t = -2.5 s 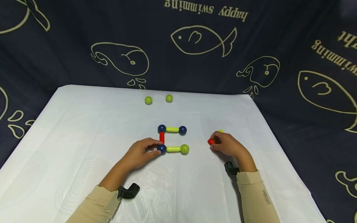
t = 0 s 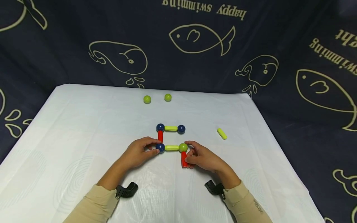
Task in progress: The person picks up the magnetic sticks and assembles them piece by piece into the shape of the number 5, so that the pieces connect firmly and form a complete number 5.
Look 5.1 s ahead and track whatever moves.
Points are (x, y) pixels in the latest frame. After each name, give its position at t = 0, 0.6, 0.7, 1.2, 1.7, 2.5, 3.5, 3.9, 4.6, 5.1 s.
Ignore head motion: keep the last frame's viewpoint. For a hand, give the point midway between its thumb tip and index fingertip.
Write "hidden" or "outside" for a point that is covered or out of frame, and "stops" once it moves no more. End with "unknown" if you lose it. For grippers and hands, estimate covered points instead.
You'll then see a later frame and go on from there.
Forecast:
green magnetic ball: (168, 97) (168, 97) (168, 97) (168, 97) (168, 97) (168, 97) (169, 99) (173, 101) (186, 114) (194, 129)
right hand: (185, 152) (185, 151) (186, 151) (187, 133) (179, 112) (169, 96) (169, 98) (173, 101) (186, 114) (196, 129)

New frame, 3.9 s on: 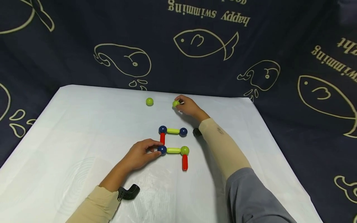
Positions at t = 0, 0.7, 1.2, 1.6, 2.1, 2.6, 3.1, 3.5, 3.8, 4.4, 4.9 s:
green magnetic ball: (176, 104) (189, 116) (198, 132) (197, 151) (191, 168) (188, 178) (187, 176) stops
right hand: (175, 103) (189, 116) (198, 132) (197, 152) (191, 170) (188, 181) (184, 177) (183, 176) (183, 174) (183, 173) (184, 176)

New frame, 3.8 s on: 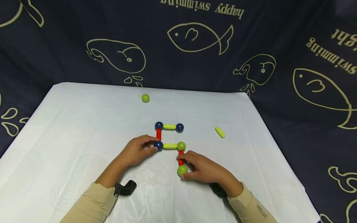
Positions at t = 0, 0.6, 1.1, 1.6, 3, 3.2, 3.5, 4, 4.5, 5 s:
yellow-green magnetic stick: (220, 132) (220, 132) (220, 132) (220, 132) (218, 133) (215, 134) (206, 137) (192, 145) (178, 156) (171, 164)
right hand: (179, 169) (179, 169) (181, 172) (184, 165) (219, 134) (216, 135) (207, 138) (193, 146) (178, 158) (171, 166)

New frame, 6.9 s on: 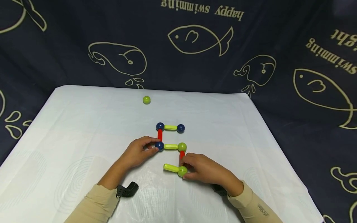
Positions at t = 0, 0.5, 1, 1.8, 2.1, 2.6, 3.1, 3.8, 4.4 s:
green magnetic ball: (147, 100) (147, 100) (147, 100) (147, 100) (148, 100) (147, 101) (149, 109) (151, 156) hidden
left hand: (159, 146) (159, 146) (158, 145) (145, 100) (148, 97) (148, 100) (148, 109) (152, 157) unknown

